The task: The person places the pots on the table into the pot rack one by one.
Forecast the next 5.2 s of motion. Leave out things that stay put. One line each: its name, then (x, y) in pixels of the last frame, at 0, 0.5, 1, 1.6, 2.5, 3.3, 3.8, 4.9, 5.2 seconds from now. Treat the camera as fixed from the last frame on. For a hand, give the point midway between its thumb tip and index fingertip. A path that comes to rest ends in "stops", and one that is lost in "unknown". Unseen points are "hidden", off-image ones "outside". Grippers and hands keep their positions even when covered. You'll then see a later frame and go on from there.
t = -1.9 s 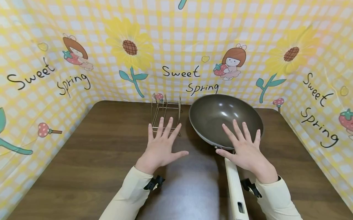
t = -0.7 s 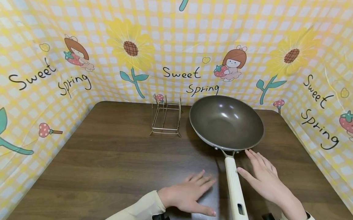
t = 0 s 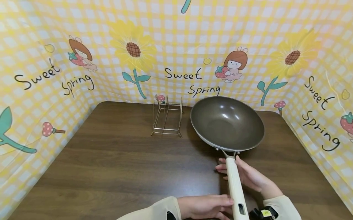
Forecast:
white wok with dark interior and cream handle: (228, 126) (228, 126) (228, 127) (228, 127) (230, 125) (240, 109) (234, 96) (226, 73) (231, 71)
left hand: (231, 201) (241, 197) (243, 201) (236, 201) (234, 206) (233, 204) (226, 193) (200, 180) (189, 176)
right hand: (220, 158) (214, 155) (218, 155) (221, 159) (219, 162) (223, 155) (216, 144) (205, 130) (204, 127)

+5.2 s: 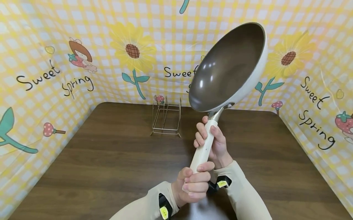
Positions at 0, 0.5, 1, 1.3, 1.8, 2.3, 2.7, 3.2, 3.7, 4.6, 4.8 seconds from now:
white wok with dark interior and cream handle: (228, 71) (221, 64) (213, 56) (208, 54) (199, 54) (182, 56) (172, 59) (169, 62) (165, 66) (160, 74) (161, 72)
left hand: (187, 172) (185, 174) (189, 167) (183, 166) (171, 165) (159, 170) (153, 170) (150, 170) (148, 172) (144, 176) (145, 175)
right hand: (201, 126) (195, 123) (186, 120) (180, 119) (170, 119) (159, 123) (154, 125) (152, 126) (149, 128) (146, 134) (146, 133)

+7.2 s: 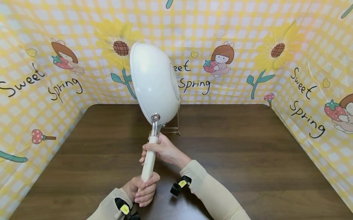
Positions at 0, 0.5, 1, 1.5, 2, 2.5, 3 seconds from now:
white wok with dark interior and cream handle: (156, 87) (156, 89) (151, 94) stops
left hand: (139, 185) (141, 186) (142, 189) (142, 188) (144, 186) (147, 180) (149, 175)
right hand: (141, 144) (142, 145) (141, 148) (141, 148) (141, 147) (143, 144) (152, 143)

